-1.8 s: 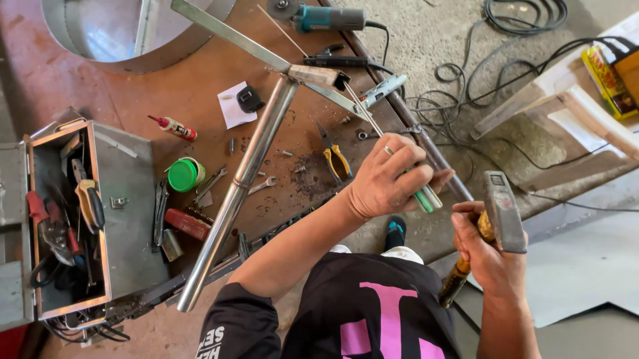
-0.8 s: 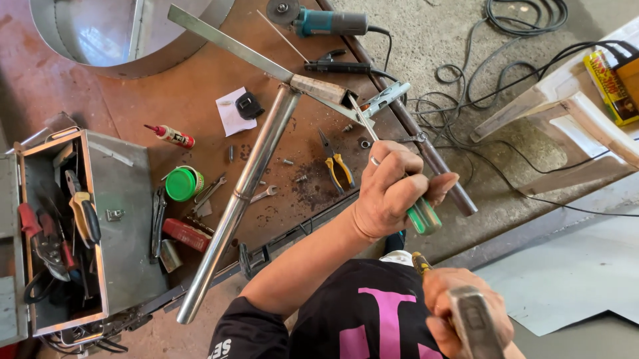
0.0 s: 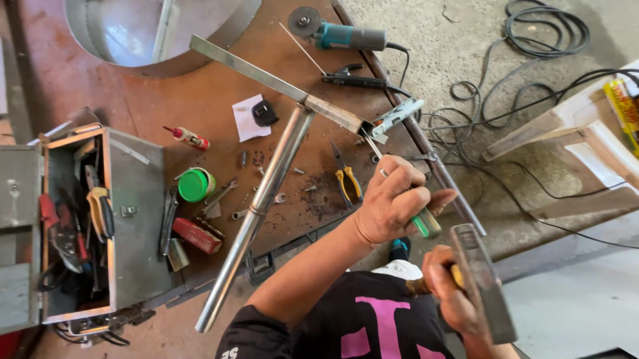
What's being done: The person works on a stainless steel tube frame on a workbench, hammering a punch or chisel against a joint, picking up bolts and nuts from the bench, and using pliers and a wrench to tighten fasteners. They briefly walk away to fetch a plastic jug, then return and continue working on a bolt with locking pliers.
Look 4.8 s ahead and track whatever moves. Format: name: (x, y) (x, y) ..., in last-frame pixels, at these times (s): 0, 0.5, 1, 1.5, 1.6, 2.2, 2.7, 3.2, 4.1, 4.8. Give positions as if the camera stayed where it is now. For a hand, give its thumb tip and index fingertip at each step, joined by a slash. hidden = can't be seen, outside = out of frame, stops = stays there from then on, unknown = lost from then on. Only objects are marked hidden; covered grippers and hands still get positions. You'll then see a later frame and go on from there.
hammer with yellow handle: (459, 279) (462, 261) (466, 289) (437, 319) (437, 332) (477, 338) (463, 335) (479, 343) (460, 329) (532, 356)
long screwdriver with green handle: (399, 186) (472, 216) (440, 204) (439, 197) (440, 194) (449, 204) (445, 192) (457, 194) (449, 186) (452, 261)
left hand: (451, 199)/(420, 202) (532, 259)/(528, 255) (490, 258)/(461, 247) (490, 247)/(442, 240) (491, 225)/(447, 220) (504, 245)/(448, 243) (499, 228)/(444, 230) (523, 229)/(464, 238) (500, 205)/(451, 214) (504, 297)/(465, 306)
right hand: (431, 266)/(430, 264) (448, 253)/(456, 252) (444, 284)/(435, 271) (411, 327)/(409, 319) (414, 333)/(412, 324) (452, 344)/(435, 328) (441, 342)/(428, 328) (461, 354)/(443, 337) (437, 346)/(425, 329) (441, 308)/(432, 301)

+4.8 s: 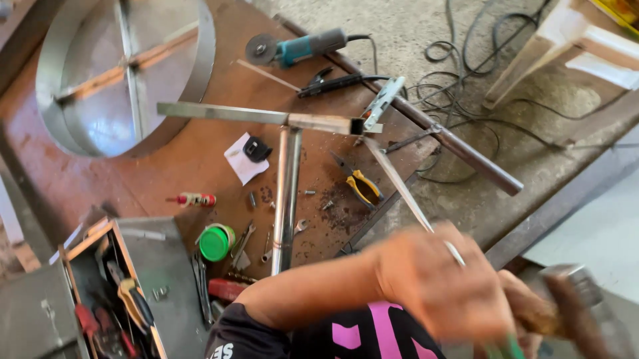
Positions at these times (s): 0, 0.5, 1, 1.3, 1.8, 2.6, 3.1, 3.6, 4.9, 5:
hammer with yellow handle: (547, 311) (338, 248) (227, 243) (217, 222) (240, 234) (223, 242) stops
long screwdriver with green handle: (439, 244) (313, 312) (209, 262) (207, 235) (233, 240) (221, 251) stops
yellow-handled long-nose pliers: (354, 178) (354, 178) (354, 178) (354, 178) (346, 181) (371, 153) (369, 161) (378, 164) (329, 187) (329, 187)
left hand: (501, 263)/(466, 282) (324, 302)/(291, 268) (240, 285)/(241, 291) (232, 248)/(229, 252) (242, 244)/(229, 253) (297, 186)/(277, 195) (297, 187)/(277, 197) (293, 189)/(274, 196) (241, 265)/(238, 268) (246, 258)/(242, 258)
right hand: (455, 286)/(447, 281) (331, 252)/(329, 253) (265, 268)/(264, 258) (340, 238)/(343, 234) (346, 199)/(351, 183) (378, 166)/(398, 160) (399, 150)/(385, 177) (395, 179)/(401, 179) (328, 226)/(331, 221) (349, 225)/(351, 221)

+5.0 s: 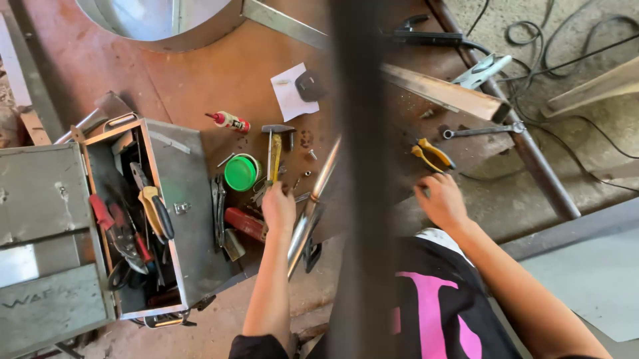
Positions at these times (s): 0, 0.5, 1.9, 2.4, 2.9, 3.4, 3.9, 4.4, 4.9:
dark ring wrench: (482, 131) (482, 131) (457, 132) (473, 130) (473, 130) (473, 130) (473, 130) (465, 127) (466, 125)
small steel nut: hidden hidden (398, 201) (437, 161) (402, 229) (439, 215) (446, 215) (463, 173) (489, 115)
small steel bolt: (427, 114) (427, 114) (427, 114) hidden hidden hidden hidden hidden (466, 131)
left hand: (290, 188)/(284, 186) (318, 156)/(309, 158) (402, 206)/(392, 200) (430, 170)/(429, 159) (397, 233)/(395, 227) (435, 219)/(432, 214) (443, 219)/(439, 213) (464, 182)/(456, 175) (498, 127)/(485, 120)
right hand: (416, 189)/(419, 185) (426, 203)/(428, 200) (473, 136)/(474, 126) (461, 148)/(460, 142) (418, 129)/(418, 129) (419, 135)/(417, 123) (418, 138)/(420, 128) (456, 134)/(453, 128) (465, 134)/(461, 126)

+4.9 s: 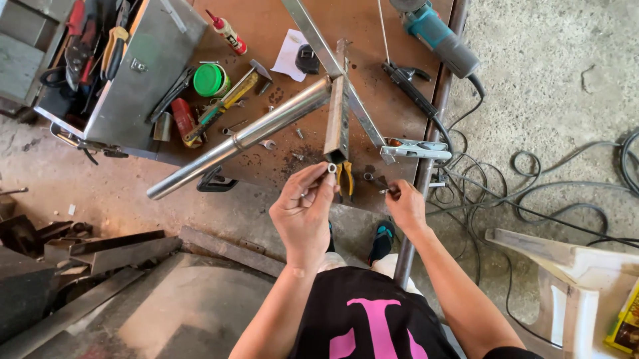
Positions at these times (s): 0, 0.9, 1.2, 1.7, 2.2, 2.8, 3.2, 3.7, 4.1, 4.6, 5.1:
dark ring wrench: (391, 186) (398, 197) (420, 217) (405, 220) (410, 203) (410, 197) (421, 213) (418, 211) (407, 209) (415, 212) (426, 224)
small steel nut: (332, 168) (358, 232) hidden hidden hidden hidden hidden hidden hidden (320, 159) (320, 159)
left hand: (331, 182)/(325, 169) (355, 232)/(353, 219) (375, 227)/(376, 194) (378, 229)/(381, 198) (367, 217)/(371, 199) (321, 170)/(319, 160) (395, 205)/(387, 194) (387, 204)/(390, 194) (382, 205)/(384, 195) (297, 164)/(293, 170) (261, 153)/(258, 144)
right hand: (388, 193)/(391, 186) (400, 202)/(405, 196) (413, 219)/(415, 214) (401, 217)/(402, 211) (402, 200)/(404, 189) (403, 197)/(406, 186) (411, 211)/(414, 205) (403, 208)/(403, 207) (396, 207)/(398, 204) (397, 205)/(406, 205) (410, 218)/(415, 220)

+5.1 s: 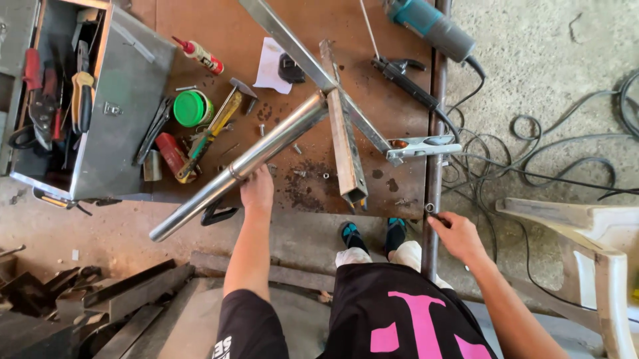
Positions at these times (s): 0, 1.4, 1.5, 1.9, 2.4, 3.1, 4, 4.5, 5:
yellow-handled long-nose pliers: (357, 199) (354, 180) (355, 178) (373, 190) (433, 236) (459, 240) (570, 237) outside outside
dark ring wrench: (447, 223) (402, 170) (409, 172) (409, 172) (409, 172) (409, 172) hidden hidden hidden
silver combination wrench: (249, 168) (305, 170) (305, 170) (305, 170) (305, 170) (305, 170) (305, 170) (305, 170) hidden
small steel bolt: (402, 202) hidden hidden hidden hidden hidden (460, 196) (579, 83) (627, 7)
left hand: (262, 175)/(257, 165) (364, 182)/(347, 180) (365, 179)/(349, 177) (355, 185)/(358, 188) (414, 245)/(409, 240) (386, 291)/(380, 279) (404, 279)/(384, 274) (392, 265)/(374, 262) (468, 175)/(454, 171)
right hand: (431, 221)/(435, 220) (404, 186)/(404, 181) (399, 189)/(400, 184) (376, 209)/(382, 200) (425, 249)/(416, 244) (465, 238)/(469, 232) (541, 263)/(558, 262) outside outside

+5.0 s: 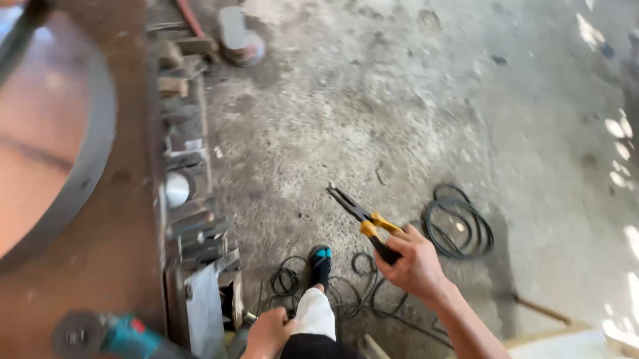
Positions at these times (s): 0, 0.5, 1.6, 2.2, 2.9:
yellow-handled long-nose pliers: (370, 223) (372, 203) (413, 45) outside outside
small steel bolt: (330, 186) (342, 150) outside outside outside
left hand: (294, 326)/(282, 324) (315, 240)/(310, 242) (424, 59)/(418, 69) outside outside
right hand: (377, 253)/(393, 256) (369, 234)/(382, 239) (420, 105)/(419, 106) outside outside

